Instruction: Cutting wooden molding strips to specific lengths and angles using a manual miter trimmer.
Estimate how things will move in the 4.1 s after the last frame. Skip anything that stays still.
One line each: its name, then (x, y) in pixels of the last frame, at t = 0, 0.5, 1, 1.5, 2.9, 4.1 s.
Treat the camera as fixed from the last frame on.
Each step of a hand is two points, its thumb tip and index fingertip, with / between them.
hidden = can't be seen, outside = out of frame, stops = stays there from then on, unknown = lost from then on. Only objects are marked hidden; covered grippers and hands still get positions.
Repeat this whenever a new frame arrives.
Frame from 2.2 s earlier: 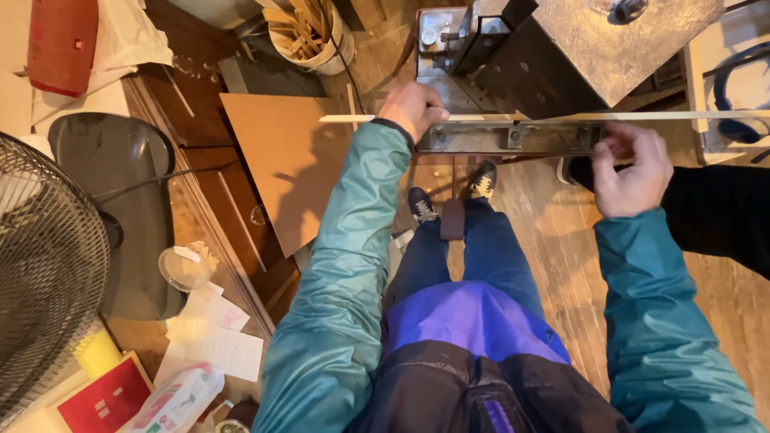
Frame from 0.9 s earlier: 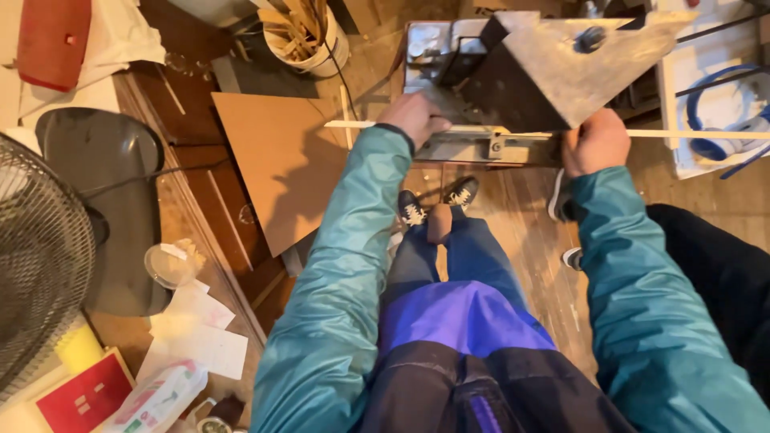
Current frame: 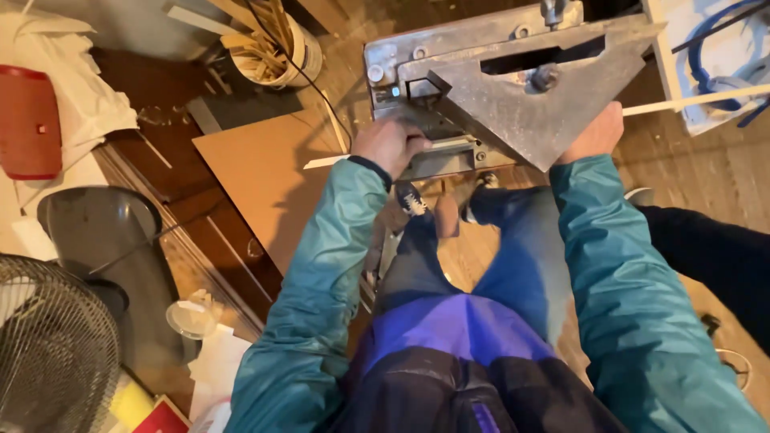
right hand: (555, 109)/(562, 98) (542, 107)/(549, 85) (552, 103)/(552, 107) (559, 97)/(562, 118) (552, 104)/(554, 112) (553, 99)/(555, 109)

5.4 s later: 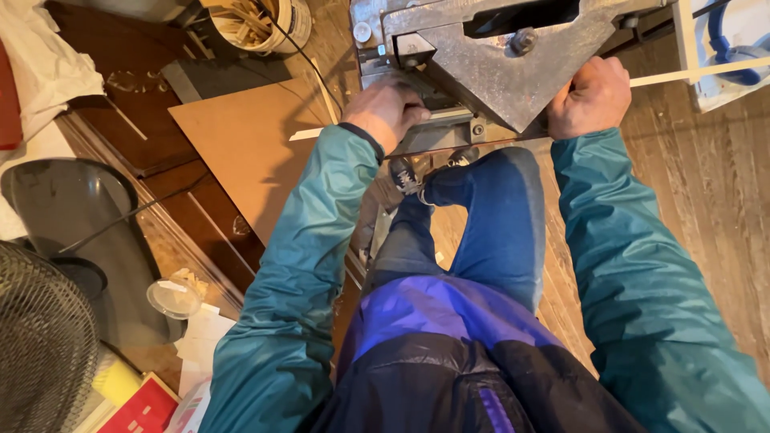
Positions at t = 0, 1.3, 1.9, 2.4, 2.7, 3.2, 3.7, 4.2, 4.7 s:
long wooden molding strip: (647, 79) (651, 83) (744, 76) outside outside outside outside outside outside
short molding strip with gray tip: (375, 125) (364, 222) (418, 260) (528, 166) (527, 156) (512, 160) (525, 157) (539, 156) (540, 152)
short plain molding strip: hidden (361, 210) (417, 253) (528, 167) (528, 157) (512, 161) (526, 159) (540, 157) (541, 154)
left hand: (426, 112)/(421, 107) (341, 176)/(364, 176) (411, 246)/(433, 238) (539, 166)/(538, 165) (540, 148)/(540, 134) (541, 145)/(536, 140) (549, 144)/(541, 141) (555, 127)/(527, 96) (563, 123)/(535, 99)
right hand: (562, 69)/(562, 74) (555, 72)/(566, 45) (558, 76)/(566, 77) (568, 71)/(580, 84) (574, 79)/(580, 80) (573, 83)/(581, 86) stops

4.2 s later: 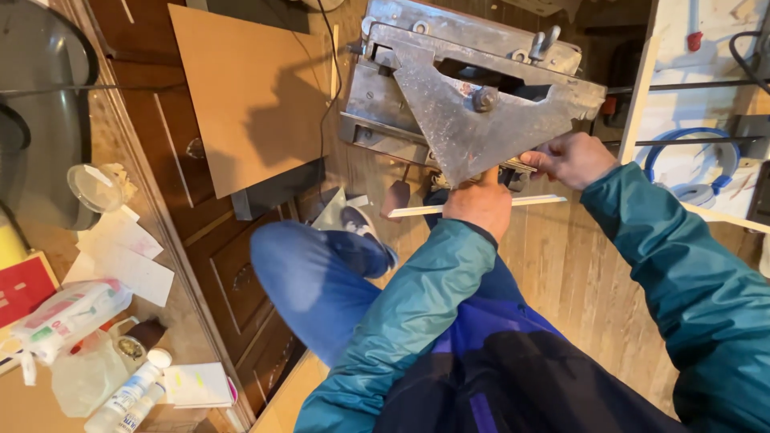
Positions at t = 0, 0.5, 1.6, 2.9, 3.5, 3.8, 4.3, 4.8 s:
long wooden molding strip: (716, 215) (710, 211) (723, 220) (640, 274) (473, 233) (467, 226) (433, 152) (425, 137)
short molding strip with gray tip: (478, 206) (480, 203) (482, 204) (436, 245) (272, 160) (272, 165) (258, 92) (271, 73)
short plain molding strip: (478, 207) (478, 203) (474, 207) (419, 269) (251, 156) (250, 150) (244, 83) (258, 68)
left hand: (498, 188)/(488, 153) (505, 188)/(494, 158) (505, 195)/(496, 163) (458, 243)/(466, 223) (278, 171)/(271, 165) (283, 177)/(283, 161) (276, 113)/(275, 97) (281, 97)/(278, 88)
right hand: (523, 159)/(536, 169) (527, 161)/(538, 166) (526, 160)/(538, 166) (512, 222)/(524, 243) (494, 252)/(499, 236) (500, 254)/(509, 241) (542, 199)/(546, 182) (500, 168)/(504, 147)

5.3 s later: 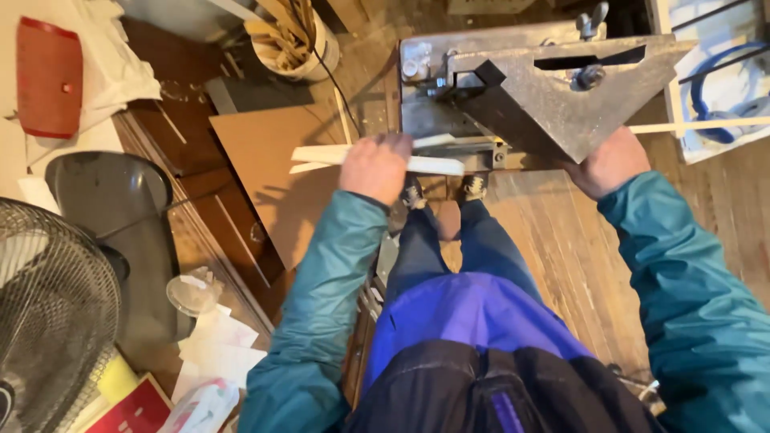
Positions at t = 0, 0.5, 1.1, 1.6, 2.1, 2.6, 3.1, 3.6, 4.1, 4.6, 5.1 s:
long wooden molding strip: (644, 129) (640, 128) (653, 130) (686, 129) (682, 129) (668, 130) (639, 127) (608, 137) (603, 139) (605, 139) (599, 134)
short molding strip with gray tip: (373, 152) (386, 147) (388, 149) (389, 153) (385, 156) (383, 154) (391, 148) (386, 142) (339, 171) (382, 145) (383, 145)
short plain molding strip: (379, 160) (396, 154) (467, 168) (660, 235) (706, 55) (694, 60) stops
left hand: (397, 154)/(403, 143) (411, 149)/(423, 139) (410, 152)/(427, 137) (406, 154)/(425, 140) (407, 161)/(422, 144) (406, 160)/(419, 145) (414, 153)/(425, 141) (389, 151)/(399, 134) (325, 155)/(318, 141) (355, 154)/(364, 141) (356, 152)/(365, 144)
right hand: (562, 159)/(551, 122) (543, 165)/(552, 134) (525, 194)/(524, 175) (641, 287)/(639, 283) (696, 125)/(689, 125) (717, 153)/(700, 158) (543, 169)/(558, 135) (530, 161)/(539, 126) (528, 160)/(535, 128) (527, 160)/(535, 134) (521, 169)/(527, 147)

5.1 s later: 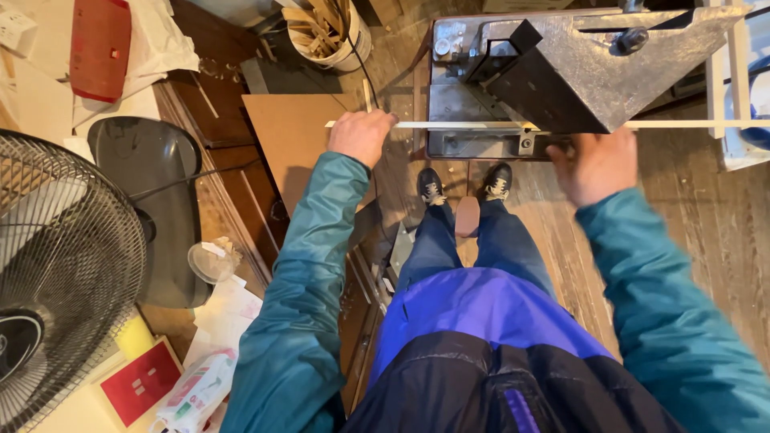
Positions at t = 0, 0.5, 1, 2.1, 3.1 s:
long wooden molding strip: (632, 124) (563, 131) (545, 133) (545, 133) (541, 140)
left hand: (382, 130)/(392, 123) (376, 129)/(385, 118) (332, 148)/(320, 129) (335, 132)/(331, 123) (307, 142)/(302, 120)
right hand: (547, 156)/(555, 133) (452, 153)/(454, 123) (458, 151)/(451, 126) (455, 155)/(444, 126) (455, 161)/(452, 125)

